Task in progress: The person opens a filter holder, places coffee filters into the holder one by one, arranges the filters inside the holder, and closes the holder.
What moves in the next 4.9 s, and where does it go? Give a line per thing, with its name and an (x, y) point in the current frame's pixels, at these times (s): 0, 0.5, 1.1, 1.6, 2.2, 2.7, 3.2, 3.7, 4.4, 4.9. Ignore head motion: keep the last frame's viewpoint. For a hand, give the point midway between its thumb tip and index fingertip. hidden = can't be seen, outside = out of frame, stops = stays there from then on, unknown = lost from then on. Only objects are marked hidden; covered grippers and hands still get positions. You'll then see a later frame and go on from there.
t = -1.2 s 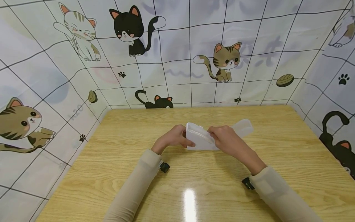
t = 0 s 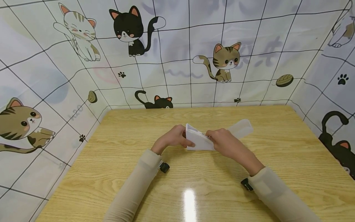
right hand: (210, 138) (212, 139) (214, 133) (221, 123) (242, 110) (252, 111) (250, 120) (247, 127) stops

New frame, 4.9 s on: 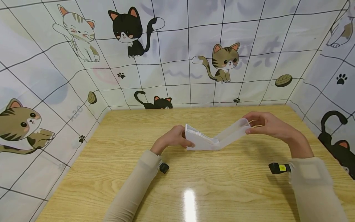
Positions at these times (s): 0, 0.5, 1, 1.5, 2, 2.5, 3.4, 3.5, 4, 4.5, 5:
right hand: (245, 127) (243, 126) (242, 125) (239, 124) (236, 123) (234, 123) (234, 123) (234, 123) (234, 124) (232, 125) (230, 126)

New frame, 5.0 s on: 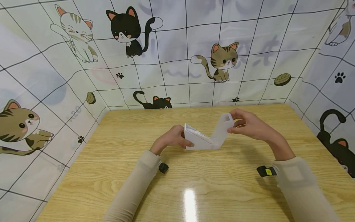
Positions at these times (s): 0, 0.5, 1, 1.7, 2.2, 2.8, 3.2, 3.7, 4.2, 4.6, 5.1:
right hand: (229, 126) (226, 127) (224, 128) (220, 129) (218, 130) (216, 131) (215, 131) (214, 131) stops

